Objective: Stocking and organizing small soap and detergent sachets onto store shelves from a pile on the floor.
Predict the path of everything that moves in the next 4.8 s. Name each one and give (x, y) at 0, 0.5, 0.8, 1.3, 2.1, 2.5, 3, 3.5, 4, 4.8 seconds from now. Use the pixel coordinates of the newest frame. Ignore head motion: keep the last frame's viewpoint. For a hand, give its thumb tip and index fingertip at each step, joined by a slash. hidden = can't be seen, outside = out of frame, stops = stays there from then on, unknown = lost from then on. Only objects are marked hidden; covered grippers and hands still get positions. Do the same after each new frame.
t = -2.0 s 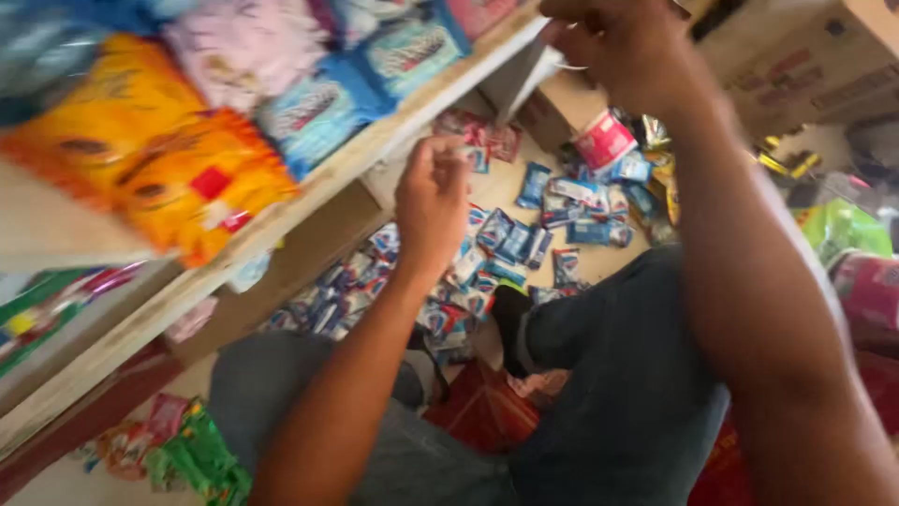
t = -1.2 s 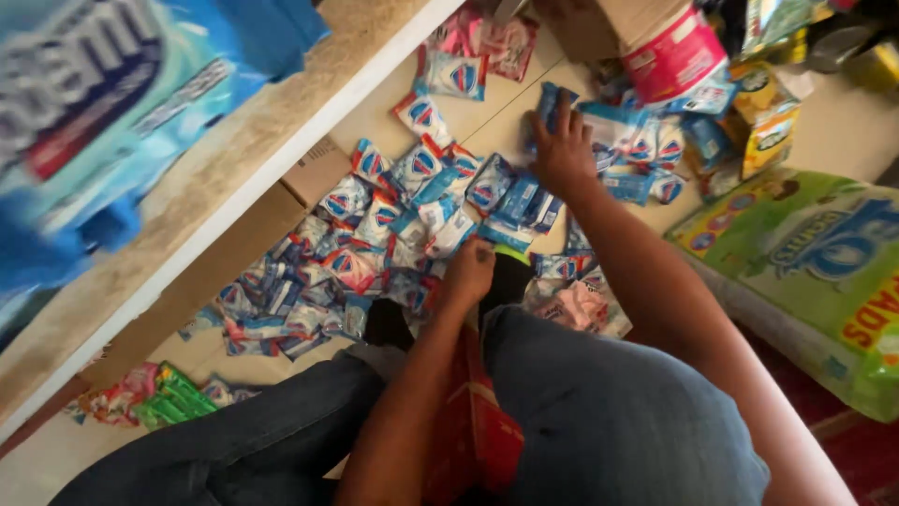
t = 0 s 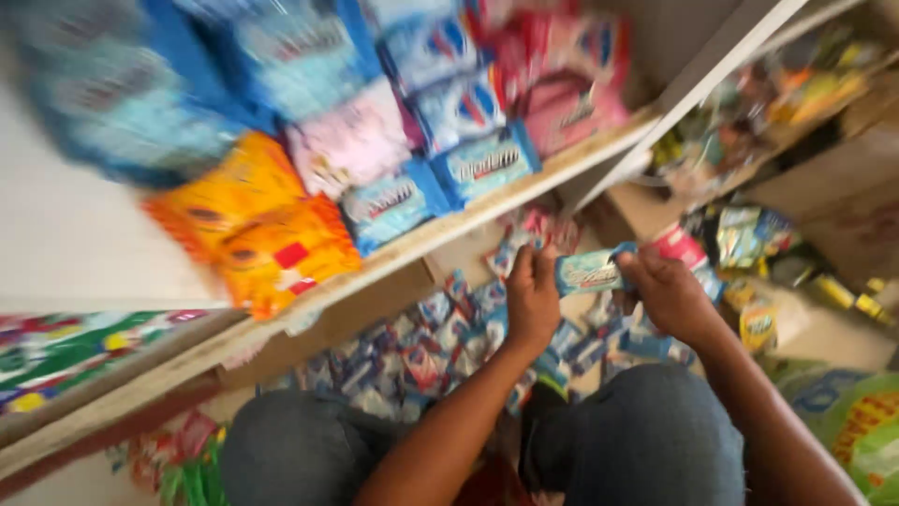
light blue Bioderm soap pack: (590, 271) (500, 164) (492, 161) (479, 161) stops
blue Safeguard soap pack: (543, 306) (543, 306) (543, 306) (543, 306) (543, 306) (543, 306) (543, 306) (543, 306) (537, 315) (580, 220)
left hand: (549, 250)/(547, 269) (456, 225)/(453, 195) (475, 239)/(464, 201) (495, 244)/(470, 187) (507, 256)/(491, 202) (512, 256)/(502, 208) (513, 249)/(502, 214) (514, 271)/(513, 264) (509, 289)/(505, 288) (519, 254)/(517, 232)
right hand: (624, 257)/(620, 282) (545, 156)/(554, 188) (532, 156)/(546, 129) (508, 182)/(512, 124) (505, 186)/(527, 110) (504, 175)/(512, 128) (593, 213)/(557, 168) (620, 294)/(618, 290) (543, 317)/(551, 303) (569, 264)/(567, 249)

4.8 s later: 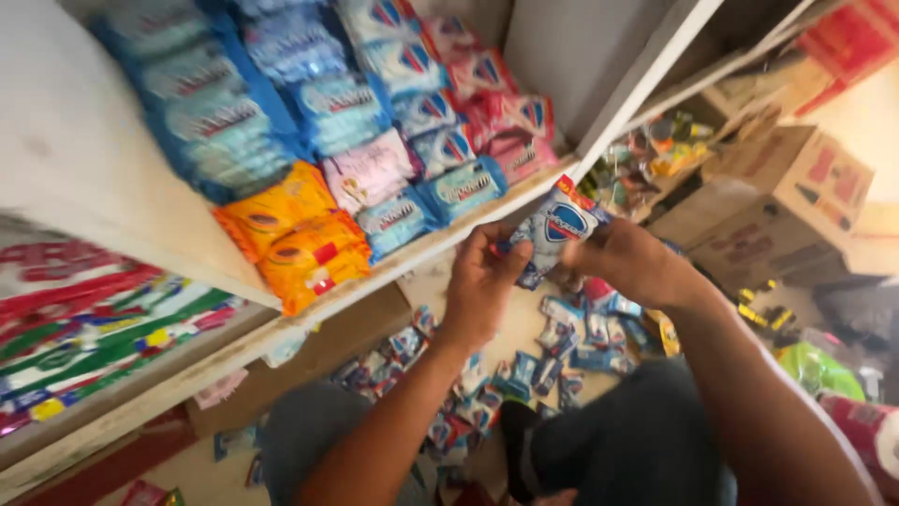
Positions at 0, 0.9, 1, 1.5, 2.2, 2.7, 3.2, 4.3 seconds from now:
blue Safeguard soap pack: (558, 228) (489, 213) (490, 209) (504, 128) (459, 113) (458, 105) (441, 102) (441, 102)
left hand: (525, 249)/(517, 235) (433, 201)/(442, 226) (436, 197)/(445, 225) (459, 195)/(461, 197) (469, 202)/(471, 205) (469, 200)/(472, 205) (539, 258)/(534, 252) (518, 344)/(513, 346)
right hand: (563, 254)/(556, 246) (538, 177)/(548, 200) (534, 183)/(534, 206) (539, 107)/(527, 119) (482, 86)/(493, 92) (485, 135)/(483, 95) (548, 227)/(538, 221) (532, 324)/(550, 303)

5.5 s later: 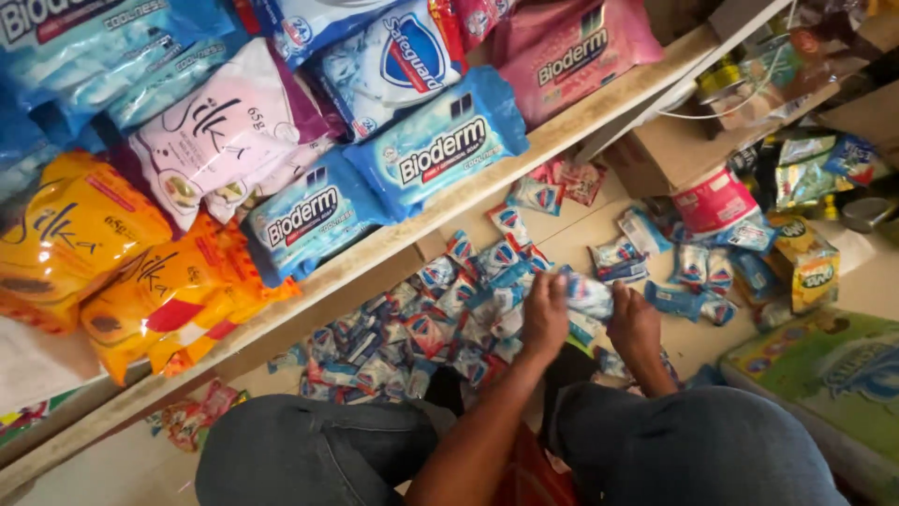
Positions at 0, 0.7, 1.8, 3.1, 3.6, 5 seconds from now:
blue Safeguard soap pack: (587, 295) (584, 286) (487, 125) (420, 80) (422, 74) (429, 68)
left hand: (559, 278)/(559, 280) (539, 335)/(562, 323) (392, 187)/(419, 212) (462, 216)/(446, 173) (486, 232)/(476, 180) (526, 274)/(521, 258)
right hand: (614, 287)/(609, 308) (607, 276)/(618, 290) (545, 106)/(520, 112) (433, 120)/(438, 46) (442, 117)/(439, 55) (810, 193)/(787, 174)

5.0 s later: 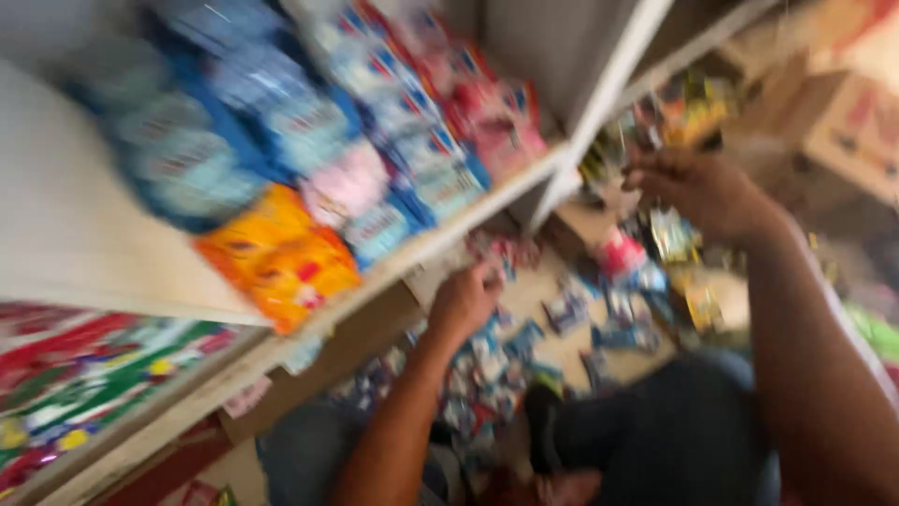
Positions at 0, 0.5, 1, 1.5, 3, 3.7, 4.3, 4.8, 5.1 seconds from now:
white Safeguard soap pack: (563, 308) (563, 308) (566, 261) (564, 266) (539, 301) (387, 142) (357, 105) (331, 75) (317, 57)
left hand: (503, 279)/(496, 272) (512, 338)/(509, 337) (523, 322)/(518, 319) (520, 306)/(512, 309) (462, 247)/(482, 260) (365, 206)/(353, 189) (372, 201)/(363, 189) (374, 203)/(367, 189) (387, 208)/(385, 198)
right hand: (640, 183)/(630, 179) (576, 313)/(575, 309) (548, 300)/(561, 292) (542, 298)/(549, 291) (576, 245)/(556, 240) (446, 154)/(444, 127) outside outside (383, 21)/outside

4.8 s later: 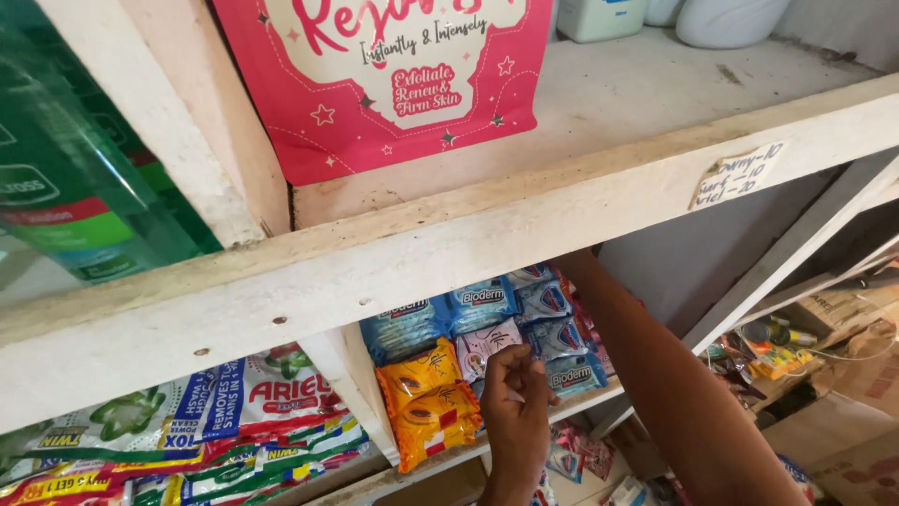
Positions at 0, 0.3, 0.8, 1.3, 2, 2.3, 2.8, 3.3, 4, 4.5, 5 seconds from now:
white Safeguard soap pack: (537, 430) (537, 430) (537, 430) (537, 430) (540, 447) (558, 476) outside outside (663, 486) (612, 370) (529, 261)
left hand: (540, 367)/(533, 353) (552, 373)/(547, 364) (627, 472)/(617, 459) outside outside (571, 495)/(566, 496) (602, 473)/(595, 484) (594, 472)/(589, 485) (664, 485)/(654, 479) (591, 396)/(587, 386) (544, 382)/(540, 365)
right hand: (568, 202)/(539, 189) (550, 233)/(552, 216) (724, 470)/(715, 468) outside (591, 445)/(597, 424) (606, 482)/(608, 474) (638, 494)/(628, 499) (651, 486)/(652, 497) (722, 485)/(706, 491) (670, 369)/(662, 389) (563, 249)/(564, 257)

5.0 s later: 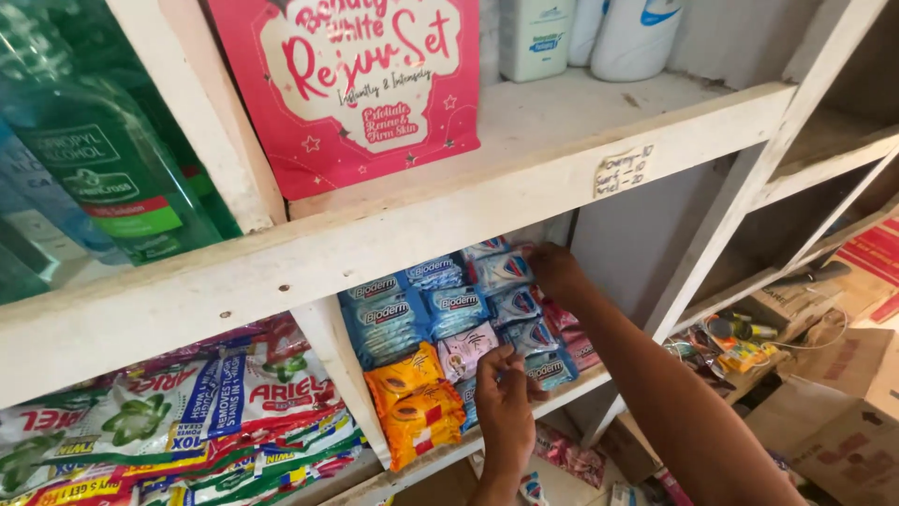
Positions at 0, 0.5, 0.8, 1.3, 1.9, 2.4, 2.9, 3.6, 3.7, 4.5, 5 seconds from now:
white Safeguard soap pack: (620, 496) (620, 496) (620, 496) (620, 496) (620, 496) (620, 496) (618, 497) outside outside outside outside
left hand: (519, 364)/(514, 351) (513, 369)/(506, 345) (501, 358)/(490, 337) (501, 356)/(488, 333) (587, 453)/(588, 456) outside outside (590, 488)/(584, 493) (589, 490)/(584, 501) (617, 482)/(612, 494) (642, 490)/outside
right hand: (528, 253)/(531, 261) (516, 257)/(519, 258) (519, 256)/(526, 255) (511, 274)/(517, 258) (673, 414)/(677, 421) outside (630, 487)/(632, 468) (623, 500)/outside outside (671, 495)/(663, 504) (709, 492)/(703, 505)

